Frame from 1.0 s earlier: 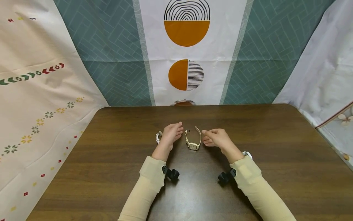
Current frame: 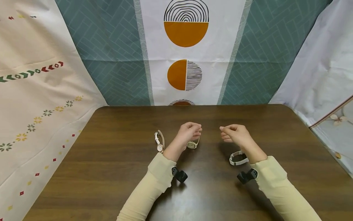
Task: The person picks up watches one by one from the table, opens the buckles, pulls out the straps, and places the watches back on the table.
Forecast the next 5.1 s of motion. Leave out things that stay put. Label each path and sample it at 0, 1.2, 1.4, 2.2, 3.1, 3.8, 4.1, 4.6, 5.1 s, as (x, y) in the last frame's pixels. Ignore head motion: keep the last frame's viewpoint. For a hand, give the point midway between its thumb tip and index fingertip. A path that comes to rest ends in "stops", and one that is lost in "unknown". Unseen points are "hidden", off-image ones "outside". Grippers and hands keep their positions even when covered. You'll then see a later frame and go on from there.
white rectangular-faced watch: (239, 158) (239, 158) (239, 158) (242, 157) (229, 143) (215, 137) (212, 136) (209, 138) (213, 145)
left hand: (199, 126) (226, 154) (230, 157) (233, 160) (221, 147) (207, 138) (204, 136) (201, 136) (202, 140)
right hand: (220, 129) (245, 147) (244, 150) (241, 154) (230, 141) (218, 136) (215, 136) (212, 139) (209, 136)

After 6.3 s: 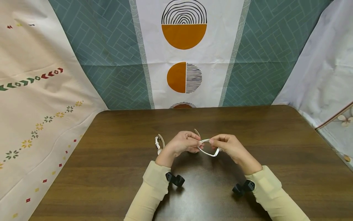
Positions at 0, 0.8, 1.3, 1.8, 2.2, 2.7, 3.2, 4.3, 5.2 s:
left hand: (200, 142) (201, 140) (202, 137) (203, 139) (203, 141) (202, 142) (204, 144) (203, 138) (199, 134)

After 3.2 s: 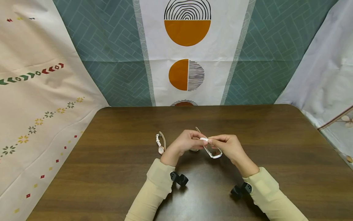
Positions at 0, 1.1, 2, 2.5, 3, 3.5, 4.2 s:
left hand: (205, 142) (205, 137) (200, 133) (201, 133) (202, 133) (204, 134) (205, 140)

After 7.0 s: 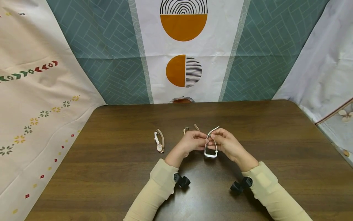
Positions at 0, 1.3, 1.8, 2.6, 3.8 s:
white rectangular-faced watch: (211, 145) (212, 142) (212, 141) (218, 136) (224, 139)
left hand: (207, 141) (205, 140) (204, 138) (211, 129) (217, 132)
right hand: (210, 137) (214, 131) (216, 130) (224, 127) (230, 130)

